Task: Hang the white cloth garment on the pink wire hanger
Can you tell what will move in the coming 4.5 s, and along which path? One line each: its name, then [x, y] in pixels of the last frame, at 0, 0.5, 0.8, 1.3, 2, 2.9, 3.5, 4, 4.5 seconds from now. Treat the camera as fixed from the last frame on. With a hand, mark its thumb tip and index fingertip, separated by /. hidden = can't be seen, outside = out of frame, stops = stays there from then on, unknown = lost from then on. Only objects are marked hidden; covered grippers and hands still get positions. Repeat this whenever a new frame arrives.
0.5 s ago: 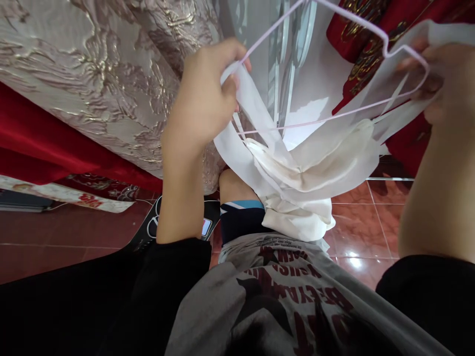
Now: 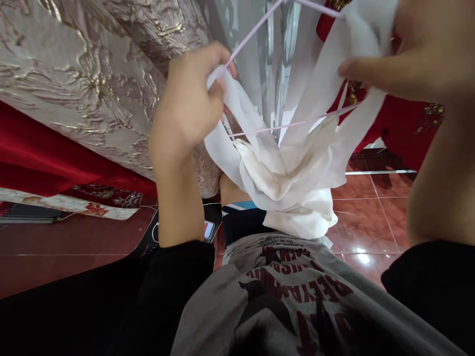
white cloth garment: [297, 170] [295, 170] [297, 172] [285, 181] [286, 173] [296, 170] [297, 168] [300, 167] [304, 174]
pink wire hanger: [293, 71] [293, 70] [289, 74] [287, 82] [296, 81] [285, 81] [284, 76] [287, 76] [289, 78]
left hand: [219, 95]/[244, 79] [223, 97]/[244, 80] [231, 111]/[242, 74] [248, 148]/[219, 131] [160, 118]/[163, 115] [232, 130]/[238, 140] [231, 129]/[237, 141] [226, 126]/[230, 139] [230, 127]/[233, 139]
right hand: [349, 70]/[396, 70] [345, 40]/[339, 41] [273, 129]/[272, 118] [270, 131]/[274, 137] [282, 129]/[287, 138] [377, 110]/[409, 83] [348, 111]/[344, 122] [392, 25]/[378, 80] [456, 94]/[416, 101]

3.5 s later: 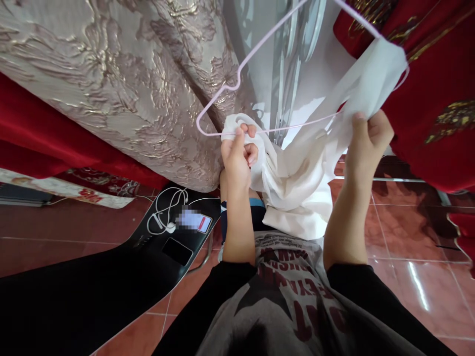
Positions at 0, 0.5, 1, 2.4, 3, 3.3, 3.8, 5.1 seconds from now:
white cloth garment: [306, 168] [311, 167] [312, 174] [284, 173] [285, 170] [284, 171] [284, 171] [296, 166]
pink wire hanger: [304, 71] [307, 71] [309, 74] [316, 75] [315, 71] [314, 73] [313, 74] [307, 69]
left hand: [243, 122]/[248, 135] [238, 118]/[241, 132] [242, 120]/[244, 133] [196, 102]/[197, 113] [223, 66]/[228, 92] [203, 90]/[212, 86] [226, 83]/[213, 110] [233, 73]/[226, 101]
right hand: [363, 114]/[357, 124] [426, 26]/[403, 82] [473, 106]/[432, 109] [328, 121]/[315, 121] [326, 123]/[315, 126] [326, 121]/[313, 121] [328, 121]/[314, 118] [368, 78]/[367, 64]

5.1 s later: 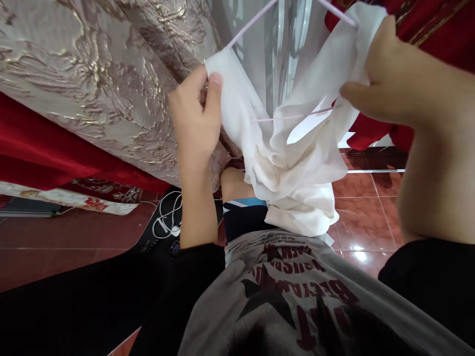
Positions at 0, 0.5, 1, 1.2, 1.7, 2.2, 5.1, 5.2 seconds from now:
white cloth garment: [293, 163] [295, 164] [290, 176] [289, 173] [291, 172] [302, 164] [300, 177] [297, 178]
pink wire hanger: [297, 64] [303, 57] [306, 63] [312, 63] [305, 64] [296, 67] [311, 65] [303, 67]
left hand: [223, 74]/[218, 103] [240, 91]/[240, 95] [261, 101]/[228, 79] [199, 98]/[186, 82] [235, 127]/[243, 131] [231, 124]/[238, 132] [237, 122]/[239, 135] [240, 126]/[240, 136]
right hand: [361, 68]/[359, 54] [308, 81]/[308, 55] [285, 129]/[280, 130] [284, 128]/[284, 132] [282, 133]/[278, 132] [352, 114]/[350, 110] [317, 104]/[304, 117] [306, 109]/[299, 125]

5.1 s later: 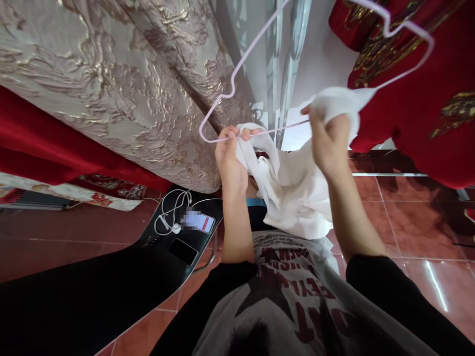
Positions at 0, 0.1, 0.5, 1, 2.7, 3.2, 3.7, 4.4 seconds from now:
white cloth garment: [297, 180] [294, 181] [279, 177] [293, 175] [302, 164] [302, 164] [294, 168] [278, 178]
pink wire hanger: [308, 67] [300, 70] [311, 71] [325, 59] [309, 62] [303, 63] [297, 65] [285, 75]
left hand: [234, 124]/[237, 137] [237, 127]/[237, 137] [190, 129]/[176, 109] [237, 96]/[248, 99] [236, 81]/[233, 92] [238, 90]/[227, 106] [240, 117]/[212, 94] [236, 137]/[237, 138]
right hand: [314, 107]/[303, 119] [304, 112]/[298, 127] [303, 119]/[304, 132] [318, 118]/[310, 119] unknown

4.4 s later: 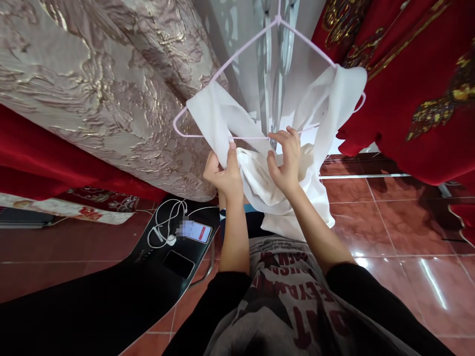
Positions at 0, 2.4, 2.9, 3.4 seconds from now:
white cloth garment: [273, 183] [301, 174] [297, 178] [302, 174]
pink wire hanger: [275, 89] [286, 85] stops
left hand: [232, 145]/[233, 147] [240, 135]/[243, 142] stops
right hand: [274, 154]/[269, 137] [391, 97]/[396, 97] unknown

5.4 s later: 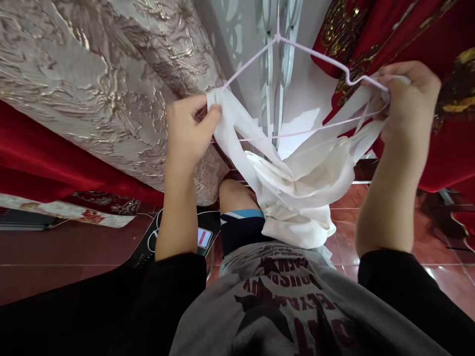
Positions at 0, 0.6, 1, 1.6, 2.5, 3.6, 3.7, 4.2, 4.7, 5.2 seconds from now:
white cloth garment: [297, 183] [294, 181] [293, 181] [288, 179] [285, 184] [284, 184] [283, 185] [282, 188] [291, 180] [296, 180]
pink wire hanger: [286, 94] [278, 92] [283, 91] [285, 91] [295, 95] [295, 95] [295, 97] [288, 98] [281, 98] [284, 100]
left hand: [216, 108]/[218, 123] [213, 104]/[213, 126] [214, 105]/[207, 124] unknown
right hand: [388, 81]/[383, 74] [356, 62]/[337, 52] [369, 76]/[361, 70] [331, 96]/[341, 82] [280, 147]/[273, 146] [282, 147]/[275, 149] [281, 148]/[274, 149] [275, 147]/[268, 149] [371, 125]/[422, 98] [328, 123]/[331, 137]

